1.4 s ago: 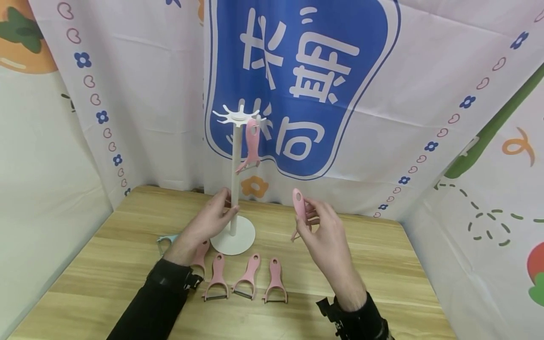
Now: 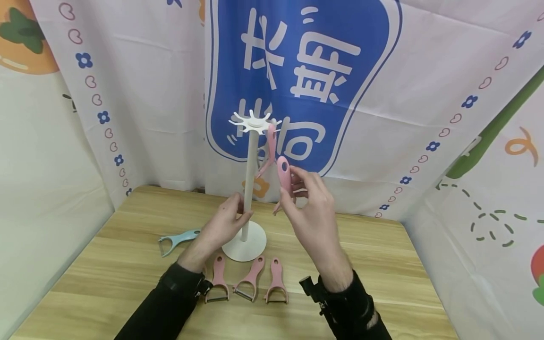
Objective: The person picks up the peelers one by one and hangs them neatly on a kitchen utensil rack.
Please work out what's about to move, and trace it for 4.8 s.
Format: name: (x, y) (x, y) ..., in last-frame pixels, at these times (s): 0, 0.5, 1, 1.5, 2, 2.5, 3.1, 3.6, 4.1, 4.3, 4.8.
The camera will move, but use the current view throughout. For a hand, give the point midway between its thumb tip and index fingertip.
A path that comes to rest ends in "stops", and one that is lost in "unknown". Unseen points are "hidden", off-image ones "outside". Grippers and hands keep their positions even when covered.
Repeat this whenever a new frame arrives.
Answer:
pink peeler: (285, 182) (280, 166) (272, 156) (267, 150) (262, 151) stops
right hand: (278, 180) (273, 166) (266, 155) (260, 150) (256, 151) (255, 153) (261, 157) (275, 168) (285, 181) (287, 187) (286, 204)

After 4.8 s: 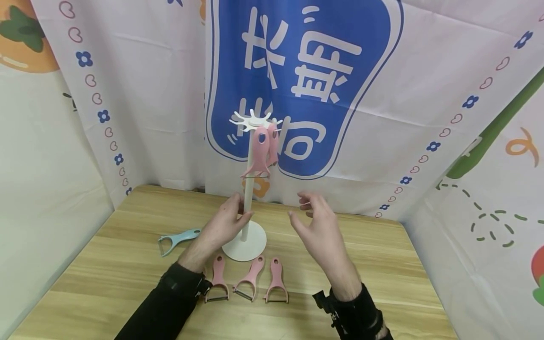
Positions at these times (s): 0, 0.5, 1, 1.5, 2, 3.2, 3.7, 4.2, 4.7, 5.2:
pink peeler: (277, 280) (277, 280) (277, 280) (277, 280) (275, 280) (281, 278) (282, 266) (282, 252) (283, 241) (283, 227)
right hand: (287, 204) (282, 221) (278, 238) (271, 255) (270, 267) (273, 273) (275, 265) (275, 252) (275, 241) (275, 225)

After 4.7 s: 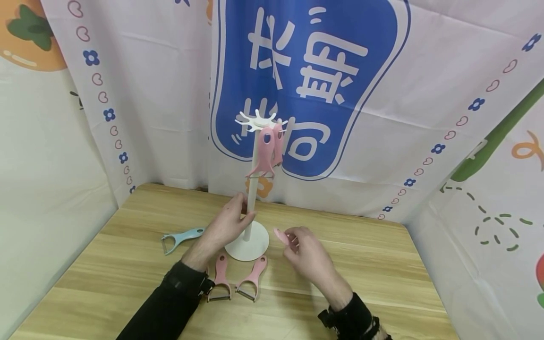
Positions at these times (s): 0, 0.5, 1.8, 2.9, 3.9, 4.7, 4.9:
pink peeler: (286, 242) (286, 228) (286, 200) (289, 171) (288, 148) (286, 134) (284, 130)
right hand: (278, 242) (278, 226) (278, 195) (282, 168) (282, 145) (280, 131) (279, 128)

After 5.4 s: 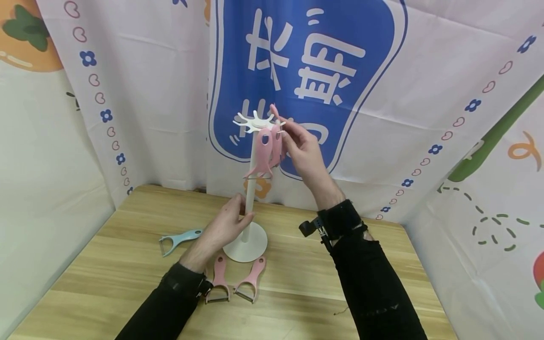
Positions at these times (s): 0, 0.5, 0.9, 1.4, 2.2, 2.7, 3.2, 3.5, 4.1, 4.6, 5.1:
white utensil rack: (251, 188) (251, 188) (251, 188) (251, 188) (251, 189) (251, 189) (251, 189) (251, 189) (258, 187) (281, 191) (309, 199)
pink peeler: (263, 154) (263, 154) (263, 154) (263, 154) (263, 154) (263, 154) (263, 154) (263, 154) (271, 155) (298, 159) (330, 165)
pink peeler: (280, 128) (275, 126) (274, 126) (270, 120) (270, 120) (270, 120) (270, 120) (270, 120) (287, 123) (313, 126) (344, 133)
left hand: (244, 210) (244, 210) (244, 210) (244, 211) (245, 211) (238, 206) (219, 194) (217, 194) (219, 196) stops
right hand: (272, 128) (267, 134) (268, 136) (279, 144) (288, 172) (272, 188) (245, 202) (241, 201) (245, 196) (269, 197) (296, 205)

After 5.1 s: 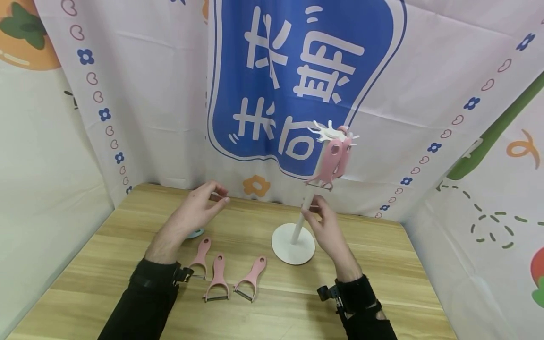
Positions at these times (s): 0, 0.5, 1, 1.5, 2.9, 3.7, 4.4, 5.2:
white utensil rack: (309, 197) (324, 202) (328, 205) (328, 204) (328, 204) (327, 204) (321, 207) (320, 207)
pink peeler: (329, 163) (349, 169) (356, 172) (356, 172) (356, 172) (356, 172) (356, 176) (354, 176)
pink peeler: (343, 131) (362, 137) (370, 140) (370, 140) (370, 140) (370, 140) (334, 159) (332, 161)
light blue peeler: (194, 235) (194, 235) (194, 235) (194, 235) (193, 234) (192, 235) (196, 226) (221, 207)
left hand: (221, 197) (222, 197) (223, 198) (221, 200) (188, 232) (184, 235) (193, 226) (218, 207)
right hand: (295, 204) (310, 209) (314, 212) (313, 213) (313, 213) (312, 213) (303, 218) (304, 219)

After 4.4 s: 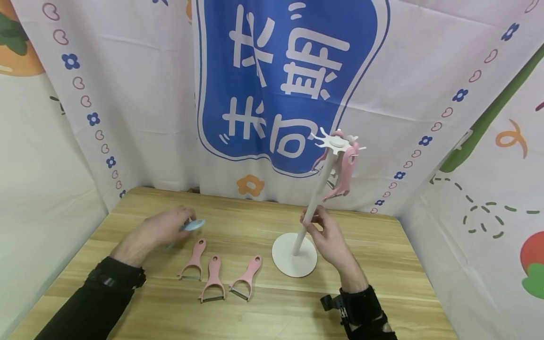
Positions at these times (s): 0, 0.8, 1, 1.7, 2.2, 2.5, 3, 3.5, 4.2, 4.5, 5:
pink peeler: (324, 156) (322, 158) (321, 158) (313, 160) stops
light blue peeler: (189, 228) (213, 208) (218, 204) (231, 197) (244, 188) (251, 179) (260, 166) (268, 159) (280, 150) (288, 147) (295, 148)
left hand: (186, 228) (211, 207) (217, 204) (229, 196) (242, 186) (249, 177) (257, 164) (263, 156) (278, 145) (285, 143) (293, 143)

